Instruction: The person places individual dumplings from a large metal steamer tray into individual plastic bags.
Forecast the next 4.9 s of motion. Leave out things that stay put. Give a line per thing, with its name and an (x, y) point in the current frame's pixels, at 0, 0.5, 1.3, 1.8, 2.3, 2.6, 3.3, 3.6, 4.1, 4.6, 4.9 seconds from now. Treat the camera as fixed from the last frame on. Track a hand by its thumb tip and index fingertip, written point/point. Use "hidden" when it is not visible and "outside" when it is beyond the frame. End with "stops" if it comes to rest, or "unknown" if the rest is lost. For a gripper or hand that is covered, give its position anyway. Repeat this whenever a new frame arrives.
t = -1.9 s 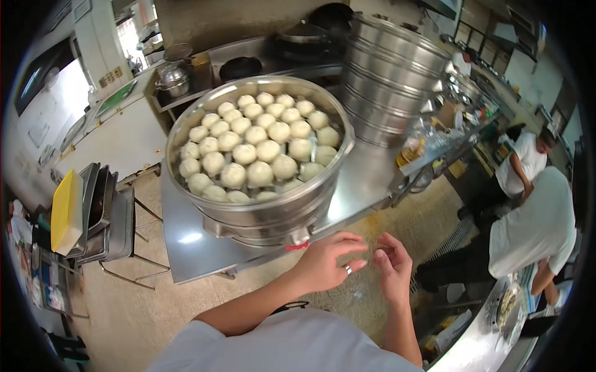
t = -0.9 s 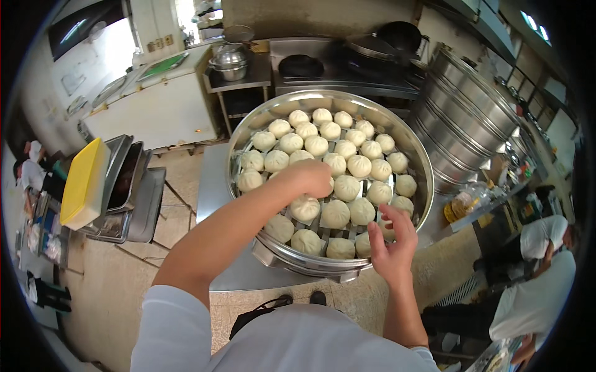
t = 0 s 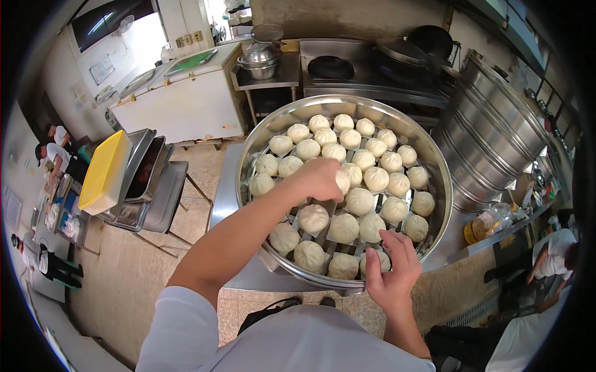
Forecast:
left hand: (339, 201)/(335, 177) (344, 183)/(339, 158) (310, 234)/(290, 243) (308, 233)/(292, 242) (296, 234)/(275, 246) (292, 233)/(272, 245) (306, 232)/(296, 232) (240, 262)/(235, 260) (196, 281)/(193, 279) (231, 204)/(229, 191) (245, 157)/(256, 161)
right hand: (373, 249)/(385, 231) (375, 249)/(384, 234) (394, 245)/(394, 246) (396, 245)/(395, 245) (383, 250)/(383, 250) (378, 252)/(380, 253) (364, 255)/(369, 256) (251, 281)/(260, 275) (203, 287)/(202, 278) (357, 250)/(364, 241) (458, 222)/(466, 213)

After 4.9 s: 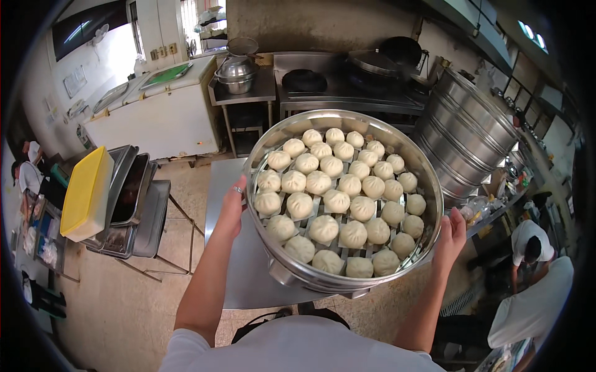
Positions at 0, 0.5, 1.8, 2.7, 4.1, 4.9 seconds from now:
round steel steamer tray of dumplings: (342, 200) (340, 200) (259, 326) (237, 321) (239, 292) (237, 269)
stacked steel steamer trays of dumplings: (312, 286) (312, 286) (312, 286) (312, 286) (370, 205) (361, 214)
left hand: (242, 175)/(250, 178) (238, 167)/(249, 170) outside/(135, 346) outside/(142, 361) (158, 318)/(163, 312) (167, 289)/(172, 284)
right hand: (447, 216)/(452, 207) (442, 186)/(424, 181) (364, 249)/(346, 246) (315, 262)/(305, 259) (352, 259)/(364, 258) (353, 276)/(363, 277)

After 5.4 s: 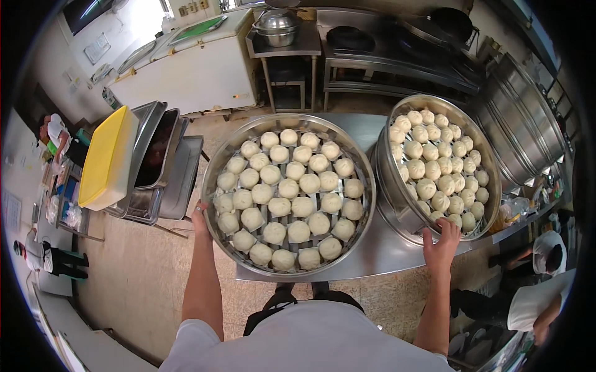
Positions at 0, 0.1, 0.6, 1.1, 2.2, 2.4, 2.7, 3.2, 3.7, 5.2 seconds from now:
left hand: (203, 202)/(207, 192) (203, 201)/(204, 194) (237, 208)/(227, 189) (333, 298)/(347, 289) (257, 313)/(270, 310) (237, 323)/(250, 323) (214, 339)/(225, 340) (204, 333)/(216, 333) (266, 295)/(278, 291) (424, 284)/(430, 279)
right hand: (427, 228)/(438, 218) (425, 226)/(437, 213) (348, 256)/(355, 245) (339, 309)/(357, 301) (251, 322)/(268, 321) (232, 330)/(249, 331) (212, 347)/(227, 351) (215, 348)/(231, 352) (305, 328)/(321, 327) (438, 283)/(442, 279)

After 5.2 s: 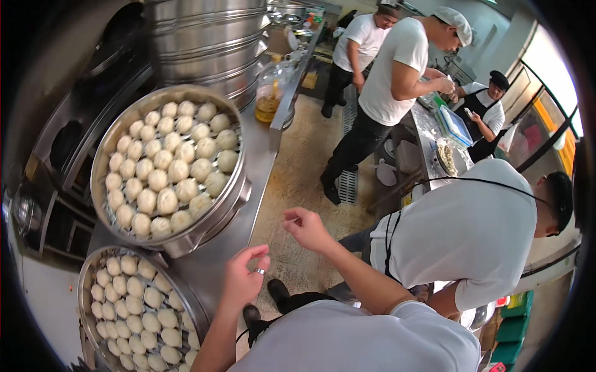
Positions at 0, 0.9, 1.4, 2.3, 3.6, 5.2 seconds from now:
white Eagle plastic bag pack: hidden (419, 200) (419, 200) (419, 200) (419, 200) (407, 197)
left hand: (266, 257)/(266, 246) (337, 142)/(338, 138) (346, 127)/(345, 124) (346, 132)/(344, 130) (362, 161)/(363, 161) (410, 206)/(409, 204)
right hand: (286, 221)/(287, 213) (349, 156)/(349, 157) (354, 139)/(353, 141) (359, 138)/(358, 140) (374, 166)/(373, 168) (405, 247)/(411, 252)

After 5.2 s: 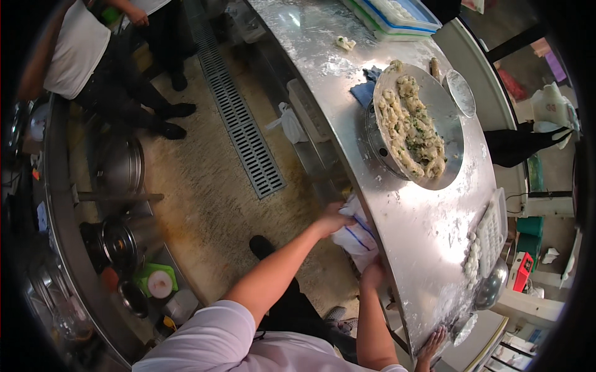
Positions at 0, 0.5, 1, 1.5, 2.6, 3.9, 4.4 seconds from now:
white Eagle plastic bag pack: (358, 232) (211, 278) hidden hidden outside outside outside
left hand: (371, 224)/(370, 208) (206, 276)/(204, 260) outside unknown
right hand: (385, 262)/(397, 262) (272, 264)/(272, 250) (101, 345)/(105, 340) outside outside outside outside

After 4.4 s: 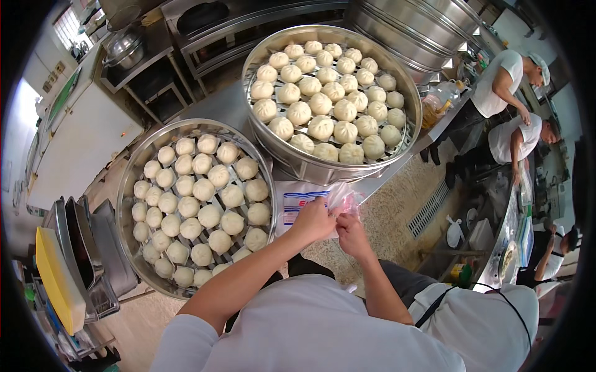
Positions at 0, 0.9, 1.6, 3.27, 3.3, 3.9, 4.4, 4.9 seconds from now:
white Eagle plastic bag pack: (307, 209) (323, 210) (322, 207) (334, 211) stops
bundle of clear red-printed bags: (343, 199) (359, 212) (413, 209) (201, 239) stops
left hand: (336, 209)/(324, 202) (323, 211)/(315, 194) (342, 230)/(325, 194) (163, 266)/(157, 257) (164, 270)/(160, 262) (176, 308)/(167, 304) (241, 311)/(249, 314) (283, 321)/(276, 314)
right hand: (336, 223)/(332, 214) (358, 203)/(359, 205) (421, 202)/(418, 207) (222, 220)/(222, 210) (218, 229)/(217, 219) (184, 310)/(182, 307) (243, 315)/(246, 317) (285, 310)/(278, 303)

